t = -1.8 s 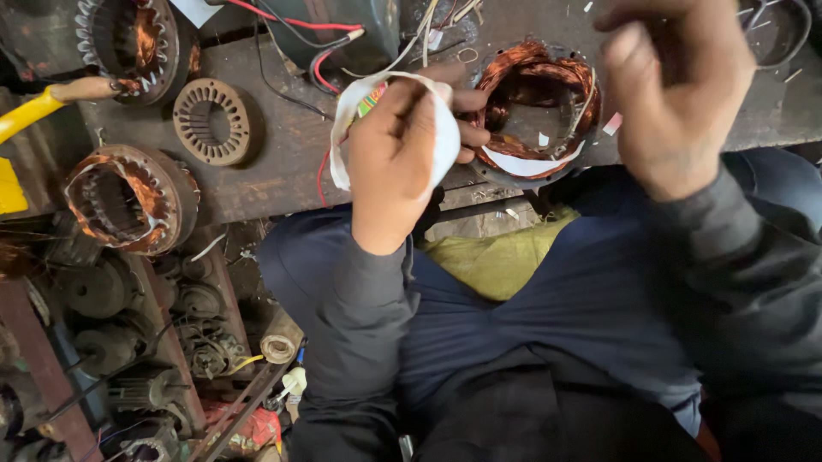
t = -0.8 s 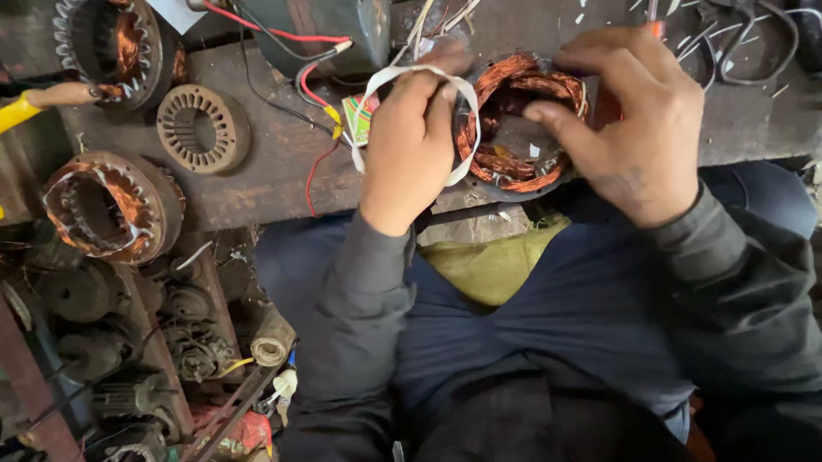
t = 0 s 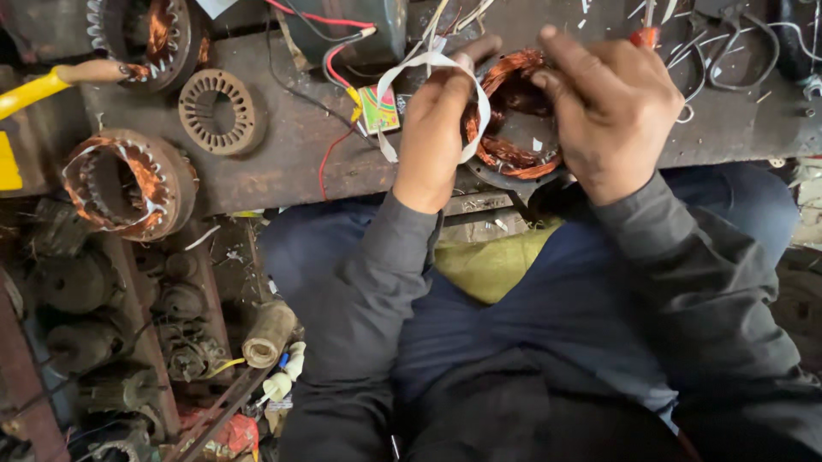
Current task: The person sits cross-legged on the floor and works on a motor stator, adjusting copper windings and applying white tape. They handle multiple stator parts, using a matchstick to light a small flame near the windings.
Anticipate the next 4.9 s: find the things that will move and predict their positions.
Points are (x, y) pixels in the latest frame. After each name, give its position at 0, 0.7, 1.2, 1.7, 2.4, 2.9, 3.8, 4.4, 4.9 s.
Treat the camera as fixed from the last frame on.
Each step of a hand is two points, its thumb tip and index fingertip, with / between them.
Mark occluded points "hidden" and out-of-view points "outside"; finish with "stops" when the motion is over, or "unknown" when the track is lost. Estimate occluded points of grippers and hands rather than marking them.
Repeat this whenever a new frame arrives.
stator with bright copper windings: (519, 118) (522, 119) (520, 121) (522, 121) (532, 119) (526, 120) (537, 118) stops
loop of white tape: (434, 105) (474, 50) (411, 80) (505, 21) (561, 39) (575, 10) outside stops
left hand: (466, 70)/(497, 45) outside (477, 67)/(468, 61) (529, 12)/outside (468, 173)/(490, 155) (503, 175)/(493, 114) (512, 80)/(500, 53) (511, 85)/(490, 46) (510, 85)/(489, 63)
right hand: (545, 85)/(556, 43) (608, 45)/(601, 32) (528, 189)/(539, 149) (517, 204)/(532, 145) (515, 179)/(516, 151) (584, 77)/(594, 50) (554, 83)/(550, 43) (552, 89)/(546, 37) (555, 101)/(580, 41)

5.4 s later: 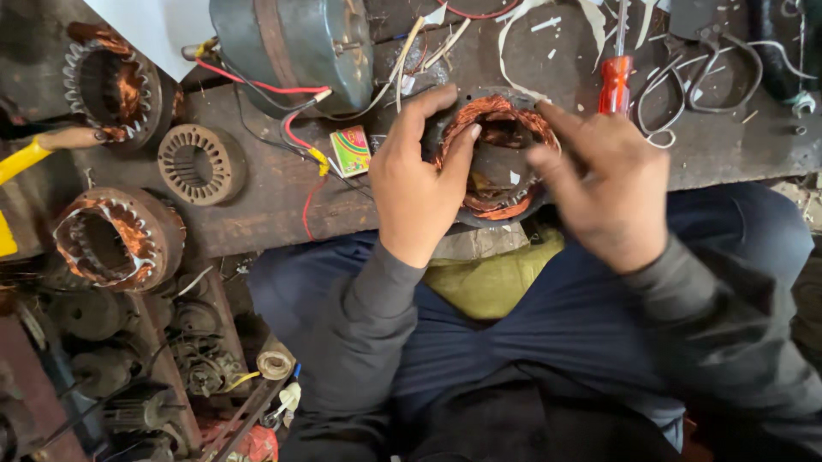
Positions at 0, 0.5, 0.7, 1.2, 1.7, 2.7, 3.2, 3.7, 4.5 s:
stator with bright copper windings: (496, 157) (492, 146) (491, 144) (498, 134) (494, 135) (491, 158) (490, 165) (501, 151) (451, 179)
left hand: (470, 127)/(445, 94) (552, 171)/(536, 163) (547, 161)/(534, 161) (557, 129)/(536, 133) (546, 142)/(525, 149) (498, 222)/(491, 200) (508, 225)/(490, 200) (529, 224)/(510, 177) (395, 182)/(364, 142)
right hand: (547, 147)/(562, 106) (570, 130)/(570, 100) (567, 128)/(568, 106) (574, 131)/(568, 115) (574, 129)/(570, 109) (568, 128)/(575, 132) (610, 115)/(606, 100) (730, 107)/(747, 74) (571, 128)/(583, 85)

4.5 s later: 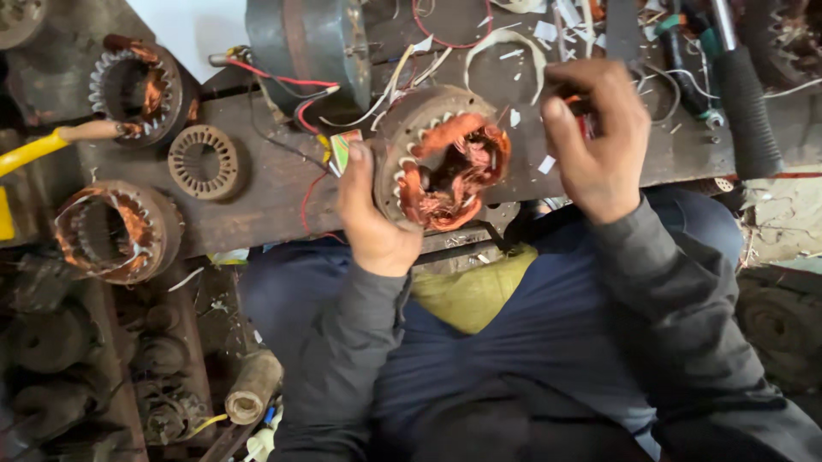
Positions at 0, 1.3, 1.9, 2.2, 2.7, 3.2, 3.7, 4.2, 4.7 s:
stator with bright copper windings: (442, 159) (457, 159) (459, 158) (460, 160) (440, 143) (432, 143) (446, 150) (442, 154) (477, 204)
left hand: (394, 159)/(366, 128) (363, 118)/(422, 125) (365, 138)/(426, 154) (338, 128)/(419, 143) (314, 149)/(389, 133) (303, 148)/(378, 127) (328, 163)/(397, 165) (336, 173)/(400, 164) (473, 353)/(466, 241)
right hand: (540, 120)/(548, 87) (506, 173)/(517, 116) (492, 210)/(478, 182) (492, 223)/(482, 211) (468, 230)/(473, 185) (485, 220)/(490, 200) (482, 208)/(488, 190) (538, 231)/(542, 223) (546, 135)/(464, 146)

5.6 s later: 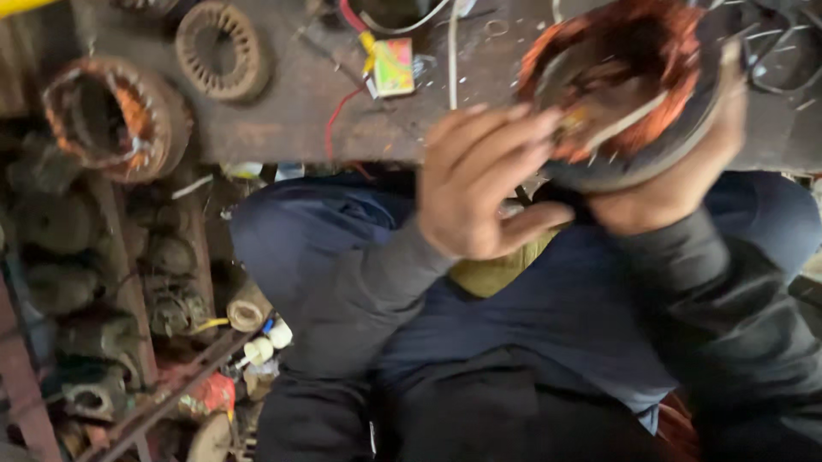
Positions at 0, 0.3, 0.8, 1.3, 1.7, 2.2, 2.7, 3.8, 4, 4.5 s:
stator with bright copper windings: (623, 90) (611, 87) (600, 59) (557, 34) stops
rusty stator with dull copper windings: hidden hidden hidden hidden hidden hidden (510, 260) (701, 164) (675, 175) (687, 180)
thin red test lead: (330, 128) (330, 128) (330, 128) (330, 128) (330, 128) (330, 128) (332, 193) (371, 168) stops
left hand: (579, 224)/(539, 146) (595, 172)/(528, 79) (542, 103)/(501, 28) (463, 213)/(435, 193) (392, 139)/(367, 134) (393, 159)/(368, 153) (475, 266)/(477, 264) (528, 45)/(614, 77) (507, 47)/(596, 89) (535, 51)/(585, 150)
right hand: (741, 96)/(649, 37) (736, 85)/(667, 33) (615, 72)/(646, 29) (616, 48)/(646, 25) (669, 90)/(694, 57) (701, 62)/(709, 32) (709, 45)/(678, 60) outside/(737, 119) outside/(729, 109) outside/(699, 119)

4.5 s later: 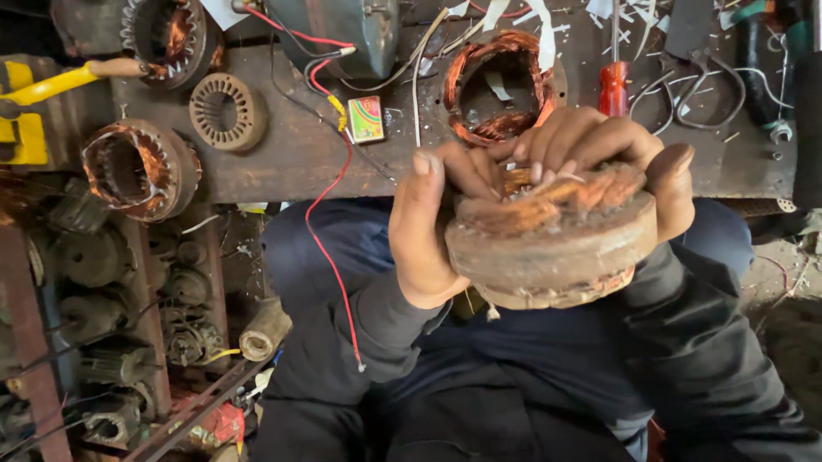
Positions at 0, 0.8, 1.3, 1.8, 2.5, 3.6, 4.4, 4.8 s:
rusty stator with dull copper windings: (552, 236) (553, 246) (553, 247) (558, 265) (559, 269) (548, 251) (520, 234) (519, 229)
left hand: (414, 155)/(478, 214) (449, 252)/(501, 253) (452, 273)/(508, 248) (469, 432)/(519, 323) (460, 412)/(451, 303) (411, 287)/(466, 189) (350, 165)/(431, 140) (358, 139)/(433, 134)
right hand: (696, 144)/(574, 183) (647, 127)/(544, 166) (638, 123)/(540, 169) (643, 141)/(542, 146) (672, 155)/(571, 135) (612, 123)/(539, 158) (574, 138)/(511, 175) (578, 140)/(520, 177)

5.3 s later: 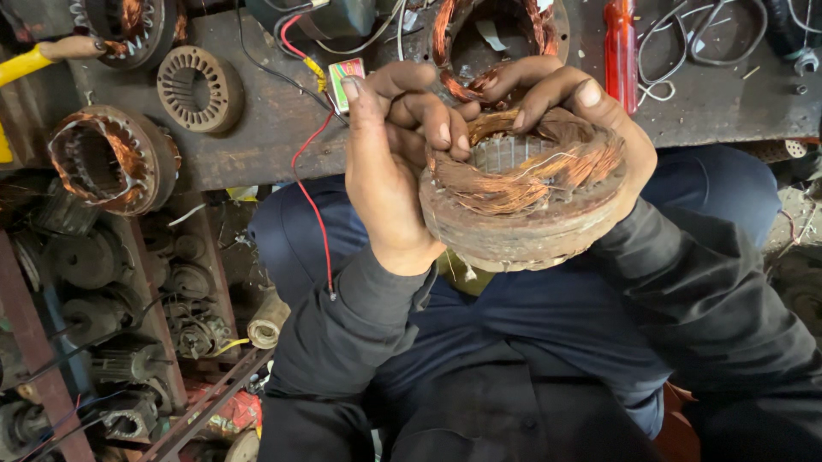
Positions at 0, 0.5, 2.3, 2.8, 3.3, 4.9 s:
rusty stator with dull copper windings: (523, 189) (521, 236) hidden hidden hidden hidden
stator with string-tied copper windings: (114, 159) (114, 159) (114, 159) (114, 159) (114, 159) (128, 178)
left hand: (343, 92)/(430, 87) (349, 106)/(431, 109) (445, 115)/(436, 105) (432, 148)/(408, 151) (195, 161)/(179, 172) (71, 218)/(73, 180)
right hand: (593, 78)/(526, 135) (655, 201)/(546, 193) unknown

